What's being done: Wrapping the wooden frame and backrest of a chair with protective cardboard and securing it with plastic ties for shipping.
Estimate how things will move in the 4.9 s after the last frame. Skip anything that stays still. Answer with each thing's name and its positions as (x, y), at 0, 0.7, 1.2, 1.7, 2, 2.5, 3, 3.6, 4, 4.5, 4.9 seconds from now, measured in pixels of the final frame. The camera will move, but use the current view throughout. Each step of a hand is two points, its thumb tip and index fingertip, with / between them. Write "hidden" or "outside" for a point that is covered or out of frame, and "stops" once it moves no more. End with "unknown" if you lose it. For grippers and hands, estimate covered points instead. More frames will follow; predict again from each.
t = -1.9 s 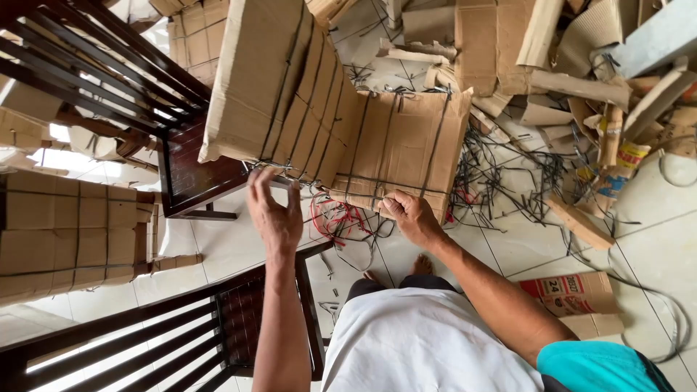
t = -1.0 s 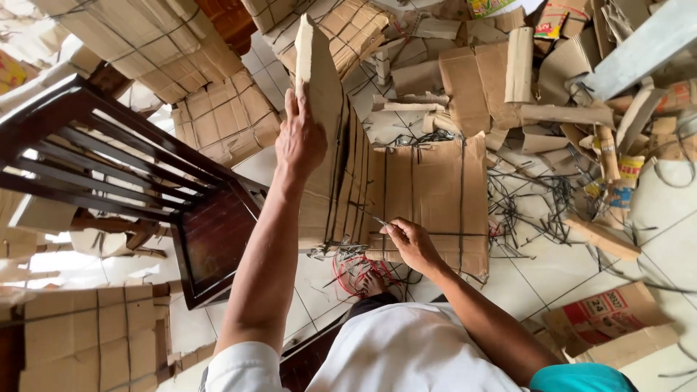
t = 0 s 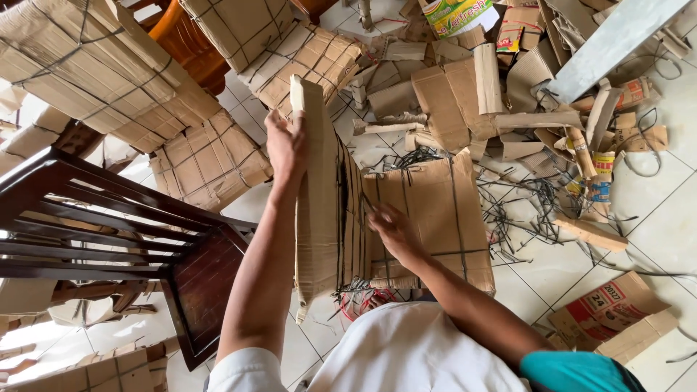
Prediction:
black plastic tie strap: (368, 205) hidden hidden hidden hidden hidden hidden (332, 167) (322, 131) (322, 79) (319, 75)
folded light cardboard sheet: (316, 191) (322, 197) (322, 203) (321, 206) (322, 202) (319, 201) (309, 179) (312, 192) (322, 178) stops
left hand: (302, 110)/(274, 109) (301, 109)/(302, 124) (296, 118)/(284, 127) (329, 123)/(312, 112) (330, 136)/(300, 104) (325, 125)/(305, 112) (317, 130)/(300, 117) (320, 125)/(341, 129) (321, 134)/(313, 140) (303, 85)/(305, 98) (306, 89)/(309, 101)
right hand: (369, 213)/(363, 218) (314, 167)/(329, 149) (311, 168)/(328, 128) (312, 166)/(329, 133) (334, 164)/(331, 145) (330, 167)/(331, 147) (311, 182)/(324, 153) (329, 173)/(319, 174) (324, 137)/(315, 132) (338, 72)/(336, 87) (330, 58)/(333, 72)

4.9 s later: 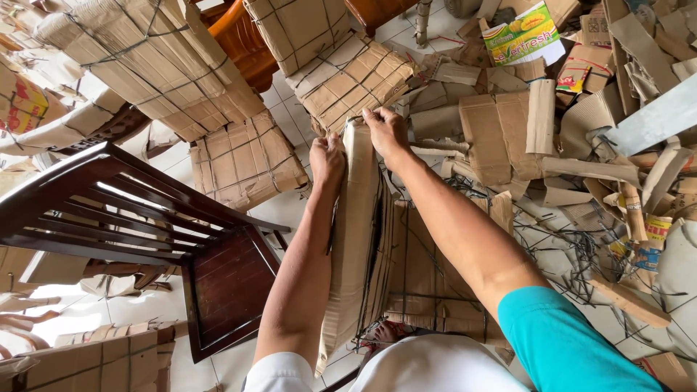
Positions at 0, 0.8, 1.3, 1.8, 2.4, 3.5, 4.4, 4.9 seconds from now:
black plastic tie strap: (351, 123) (318, 165) (354, 251) (347, 273) (343, 281) (351, 232) (348, 237) (351, 243)
left hand: (334, 134)/(336, 144) (309, 194)/(314, 201) (299, 279)/(312, 280) (310, 344)/(314, 319) (320, 343)/(320, 354) (325, 332)/(328, 326) (332, 337)/(334, 338) (337, 343)/(346, 348)
right hand: (365, 109)/(365, 123) (382, 171)/(370, 175) (362, 285)/(353, 293) (346, 328)/(338, 334) (332, 384)/outside (348, 147)/(361, 133) (330, 131)/(334, 134) (374, 185)/(372, 190)

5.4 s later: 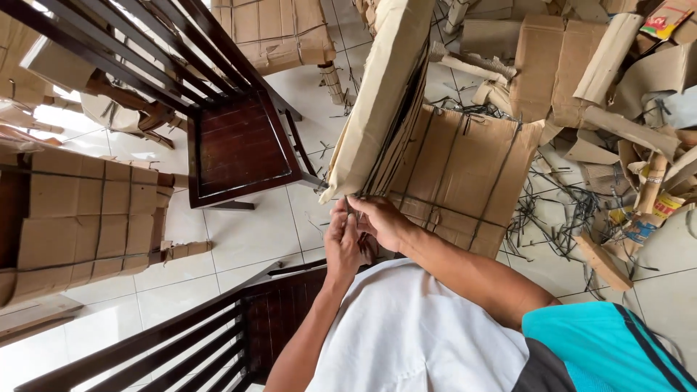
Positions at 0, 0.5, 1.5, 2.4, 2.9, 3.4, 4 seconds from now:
black plastic tie strap: (387, 147) (384, 141) (390, 127) (383, 120) (393, 102) (404, 92) (406, 83)
folded light cardboard sheet: (377, 93) (383, 68) (396, 61) (388, 63) stops
left hand: (351, 214)/(360, 221) (387, 128)/(354, 95) (383, 105)/(374, 84) (343, 182)/(351, 199) (350, 176)/(349, 195) (353, 179)/(355, 197) (353, 176)/(359, 193)
right hand: (346, 195)/(343, 202) (348, 185)/(344, 204) (344, 187)/(335, 205) (352, 221)/(358, 231) (394, 103)/(391, 112) (426, 61)/(424, 54) (421, 50)/(423, 57)

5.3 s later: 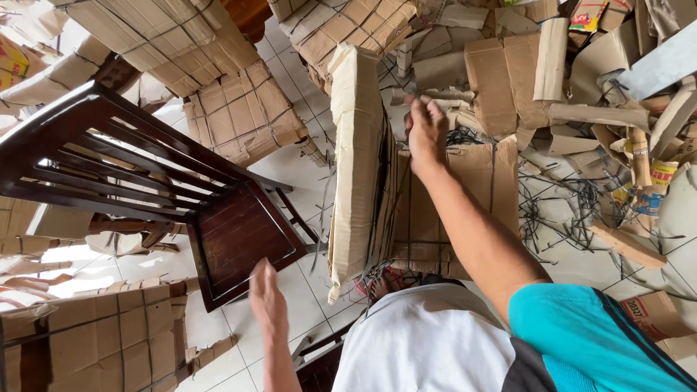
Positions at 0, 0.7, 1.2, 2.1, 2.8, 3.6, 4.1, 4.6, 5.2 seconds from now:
black plastic tie strap: (381, 185) (385, 172) (391, 153) (385, 159) (384, 160) (369, 181) (380, 184) (384, 200) (376, 196)
folded light cardboard sheet: (355, 169) (362, 179) (365, 178) (364, 176) (364, 176) (351, 202) (363, 200) (360, 200) (358, 203)
left hand: (270, 268)/(265, 260) (372, 106)/(377, 51) (376, 58)/(371, 86) (361, 66)/(363, 85) (356, 94)/(357, 75) (333, 167)/(340, 160) (344, 224)/(348, 232) (370, 301)/(359, 289) (325, 291)/(340, 285)
right hand: (414, 101)/(404, 99) (411, 110)/(396, 111) (414, 37)/(403, 40) (369, 59)/(374, 64) (383, 77)/(374, 82) (346, 242)/(365, 231) (349, 246)/(368, 234) (356, 245)/(340, 235) (354, 262)/(372, 241)

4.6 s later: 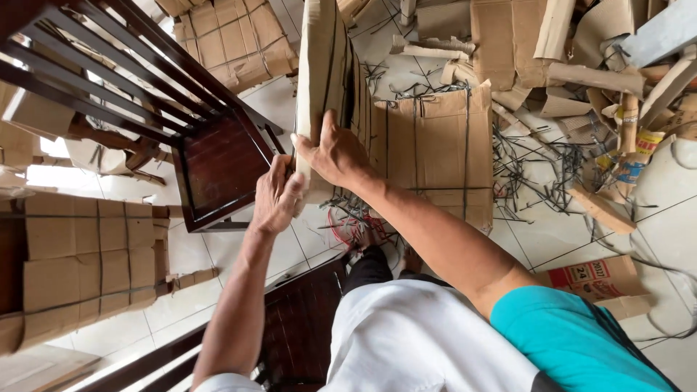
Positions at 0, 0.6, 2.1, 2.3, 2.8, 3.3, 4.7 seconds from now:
black plastic tie strap: (330, 76) (326, 78) (333, 145) (334, 153) (326, 158) (321, 164) (335, 161)
left hand: (306, 174)/(302, 173) (267, 168)/(287, 173) (319, 179)/(331, 182) (319, 179)/(330, 184) (316, 180)/(325, 184) (316, 185)/(320, 192) (323, 191)/(329, 195)
right hand: (307, 136)/(293, 125) (299, 143)/(323, 135) (334, 230)/(321, 227) (336, 238)/(326, 233) (341, 198)/(333, 200) (354, 188)/(349, 191) (340, 184)/(338, 200)

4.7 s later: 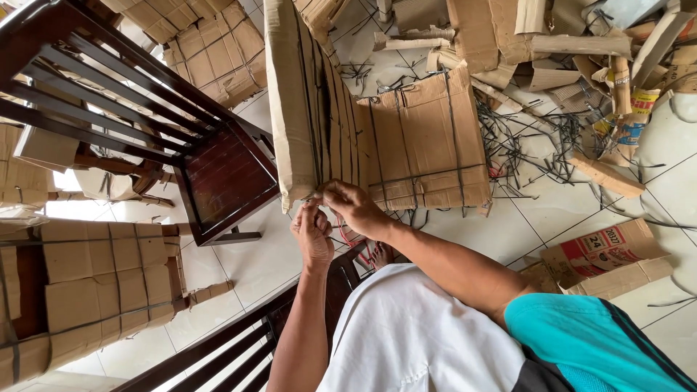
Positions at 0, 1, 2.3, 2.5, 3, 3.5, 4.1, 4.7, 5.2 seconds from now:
black plastic tie strap: (318, 169) (316, 176) (321, 191) (319, 190) (323, 192) (323, 188) (321, 196) stops
left hand: (313, 200)/(319, 202) (310, 199)/(318, 200) (305, 200)/(309, 219) (302, 202)/(305, 220) (310, 203)/(307, 218) (312, 219)/(324, 229) (319, 213)/(322, 212) (329, 219)/(328, 215) (322, 216)/(319, 212)
right hand: (326, 191)/(328, 207) (334, 201)/(327, 200) (338, 203)/(350, 216) (339, 197)/(353, 208) (330, 199)/(350, 217) (349, 203)/(354, 220) (347, 222)/(333, 214) (356, 231)/(323, 209) (338, 224)/(321, 203)

